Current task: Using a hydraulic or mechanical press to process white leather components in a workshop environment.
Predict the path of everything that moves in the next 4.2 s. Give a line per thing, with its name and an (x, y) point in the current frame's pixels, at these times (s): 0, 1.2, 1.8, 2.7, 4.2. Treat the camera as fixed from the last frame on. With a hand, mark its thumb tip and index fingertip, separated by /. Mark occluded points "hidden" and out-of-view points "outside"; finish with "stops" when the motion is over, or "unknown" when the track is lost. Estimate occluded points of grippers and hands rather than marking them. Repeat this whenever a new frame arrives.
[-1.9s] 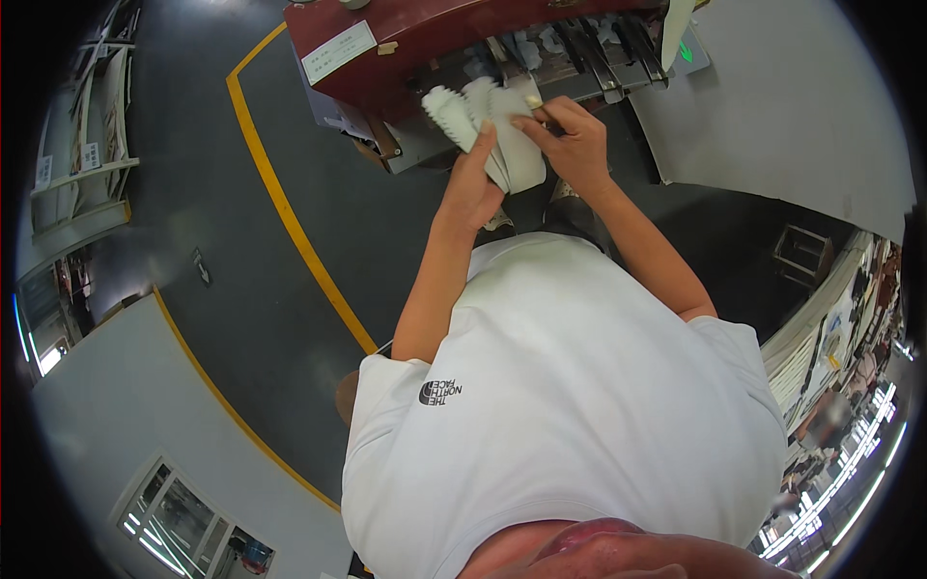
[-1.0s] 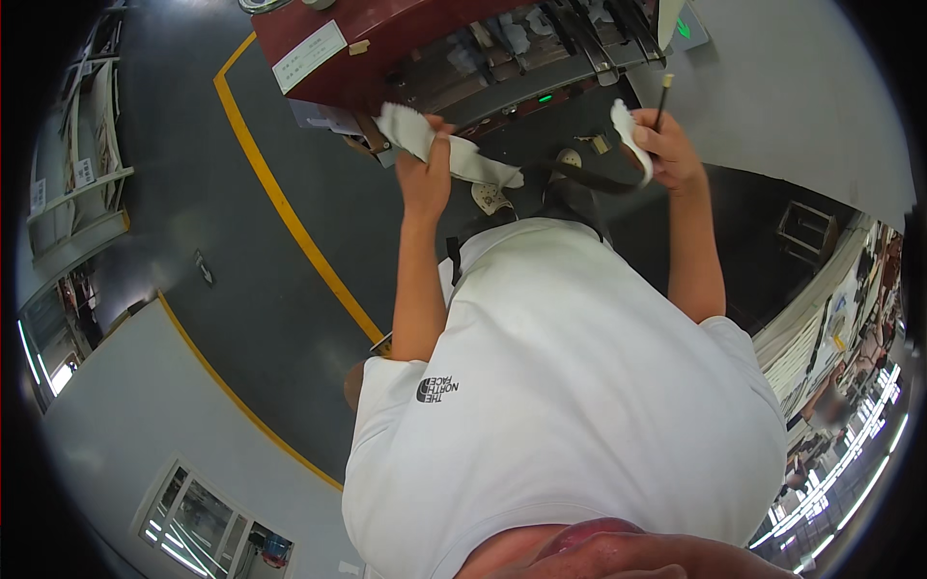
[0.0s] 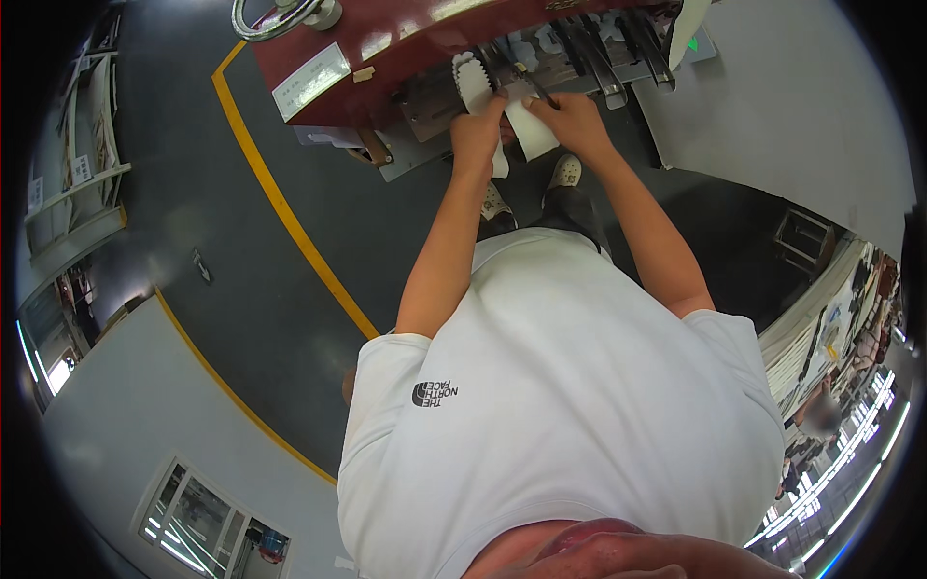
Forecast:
stack of white leather strips: (477, 96) (494, 79) (497, 114) (476, 142) (328, 213)
white serrated leather strip: (530, 130) (531, 113) (534, 110) (517, 116) (520, 105)
thin blue-handled tool: (539, 88) (539, 67) (517, 63) (510, 68) (774, 175)
left hand: (505, 95)/(508, 109) (510, 95)/(502, 104) (523, 126)/(522, 126) (480, 134)/(490, 125) (283, 208)/(285, 187)
right hand: (528, 100)/(541, 116) (526, 82)/(541, 88) (529, 70)/(521, 65) (516, 96)/(513, 84) (753, 200)/(746, 183)

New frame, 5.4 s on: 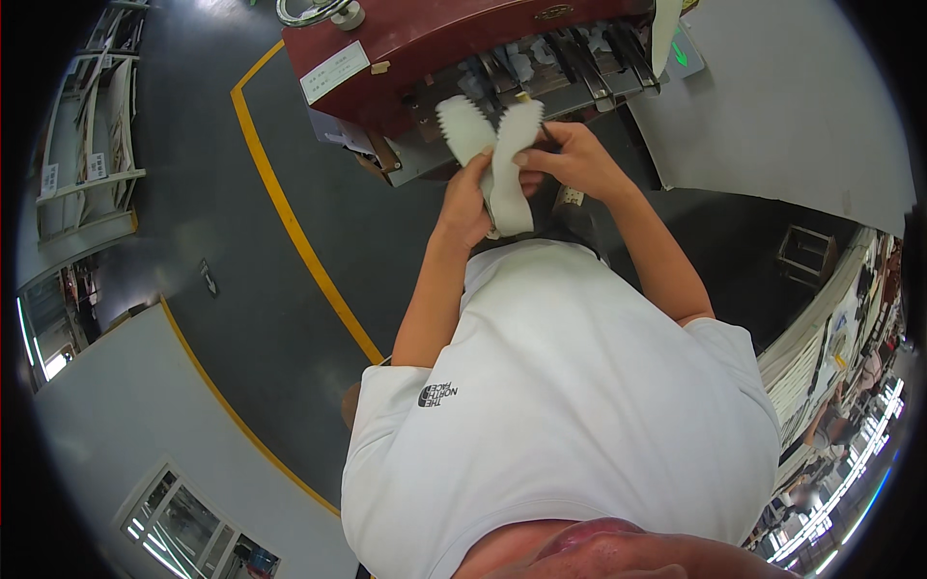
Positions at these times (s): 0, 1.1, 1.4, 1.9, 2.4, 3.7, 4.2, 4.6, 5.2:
stack of white leather strips: (469, 138) (467, 122) (474, 107) (479, 106) (481, 109) (487, 114) (479, 110) (516, 165) (457, 157)
white serrated leather strip: (511, 159) (552, 154) (543, 139) (529, 138) (522, 134) (522, 114) stops
thin blue-handled tool: (536, 119) (558, 103) (556, 93) (539, 97) (533, 102) (519, 82) (511, 67) (546, 75) (591, 162)
left hand: (483, 149)/(516, 148) (495, 129)/(496, 130) (500, 114)/(505, 126) (507, 117)/(507, 127) (505, 120)/(505, 132) (504, 122)/(507, 128) (502, 117)/(509, 121) (525, 160)/(550, 171) (461, 152)/(472, 138)
right hand: (523, 158)/(521, 150) (545, 126)/(554, 136) (542, 113)/(553, 130) (531, 114)/(543, 127) (521, 114)/(538, 130) (534, 86)/(526, 82) (520, 75)/(520, 64) (518, 115)/(517, 100) (569, 173)/(564, 174)

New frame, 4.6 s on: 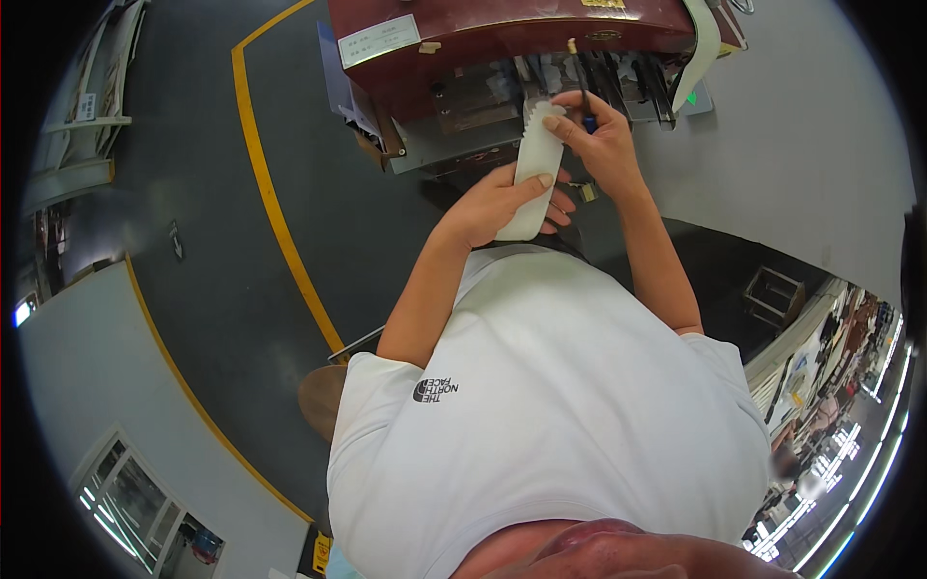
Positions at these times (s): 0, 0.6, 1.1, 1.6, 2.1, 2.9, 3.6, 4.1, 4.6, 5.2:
stack of white leather strips: (535, 171) (469, 152) (399, 150) (500, 106) (500, 106) (512, 90) (520, 124) (518, 121) (521, 131) (505, 133)
white serrated leather strip: hidden (586, 168) (670, 238) (563, 153) (549, 151) (539, 142) (549, 137) (547, 136) (547, 139) (539, 122)
thin blue-handled tool: (582, 90) (603, 180) (718, 220) (564, 113) (550, 105) (549, 93) (542, 91) (538, 92) (539, 89) (558, 97)
left hand: (546, 168)/(564, 182) (474, 147)/(487, 136) (393, 124)/(404, 116) (528, 115)/(524, 125) (525, 113)/(521, 128) (521, 112)/(507, 129) (540, 135)/(535, 143) (538, 132)/(533, 136) (540, 146)/(535, 147) (516, 131)/(511, 133)
right hand: (548, 122)/(547, 107) (581, 188)/(575, 187) (702, 228)/(691, 222) (560, 131)/(556, 143) (542, 120)/(550, 132) (536, 104)/(550, 118) (554, 94)/(546, 87) (551, 97)/(546, 93) (553, 96)/(546, 89) (555, 109)/(560, 101)

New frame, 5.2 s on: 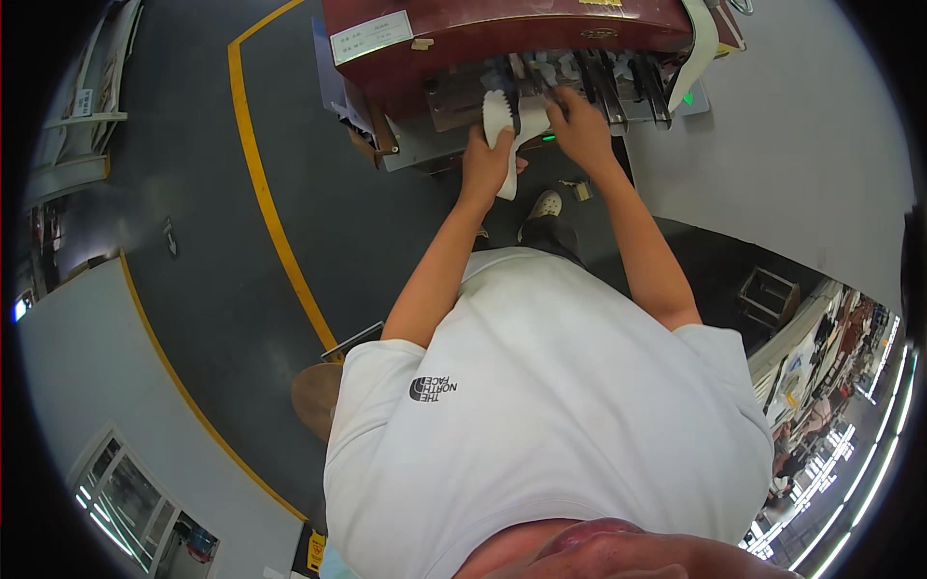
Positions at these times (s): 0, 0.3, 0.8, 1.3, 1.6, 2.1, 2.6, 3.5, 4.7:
stack of white leather strips: (500, 130) (535, 170) (645, 177) (585, 163) (559, 141) (569, 151) (554, 126) (543, 130) (538, 125)
thin blue-handled tool: (553, 96) (556, 160) (693, 154) (586, 157) (557, 150) (548, 115) (539, 96) stops
left hand: (510, 128)/(506, 130) (532, 158)/(538, 179) (562, 238)/(551, 232) (519, 168)/(527, 180) (524, 145)/(521, 155) (521, 120)/(519, 130) (519, 122)/(511, 134) (518, 99)/(498, 109) (549, 163)/(542, 157)
right hand: (550, 107)/(555, 99) (545, 166)/(543, 157) (684, 144)/(683, 141) (576, 165)/(572, 167) (546, 157)/(544, 160) (546, 130)/(546, 146) (530, 109)/(541, 120) (533, 107)/(543, 118) (548, 103)/(551, 97)

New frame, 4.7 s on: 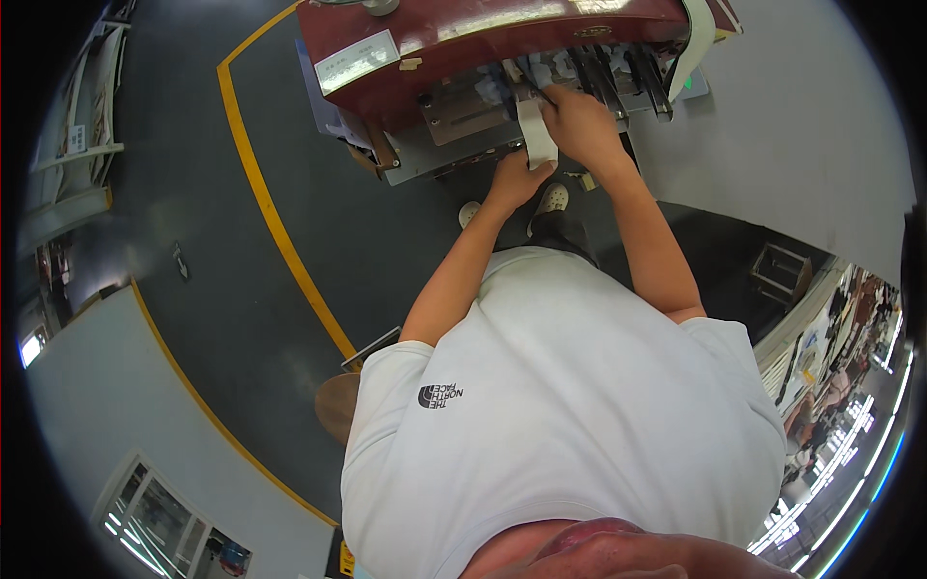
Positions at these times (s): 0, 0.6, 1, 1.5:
stack of white leather strips: (537, 133) (562, 134) stops
left hand: (552, 164)/(545, 157) (540, 210)/(527, 204) (552, 190)/(544, 184) (518, 201)/(515, 201)
right hand: (545, 106)/(548, 98) (609, 287)/(605, 289) (652, 255)/(643, 263) (669, 34)/(696, 22)

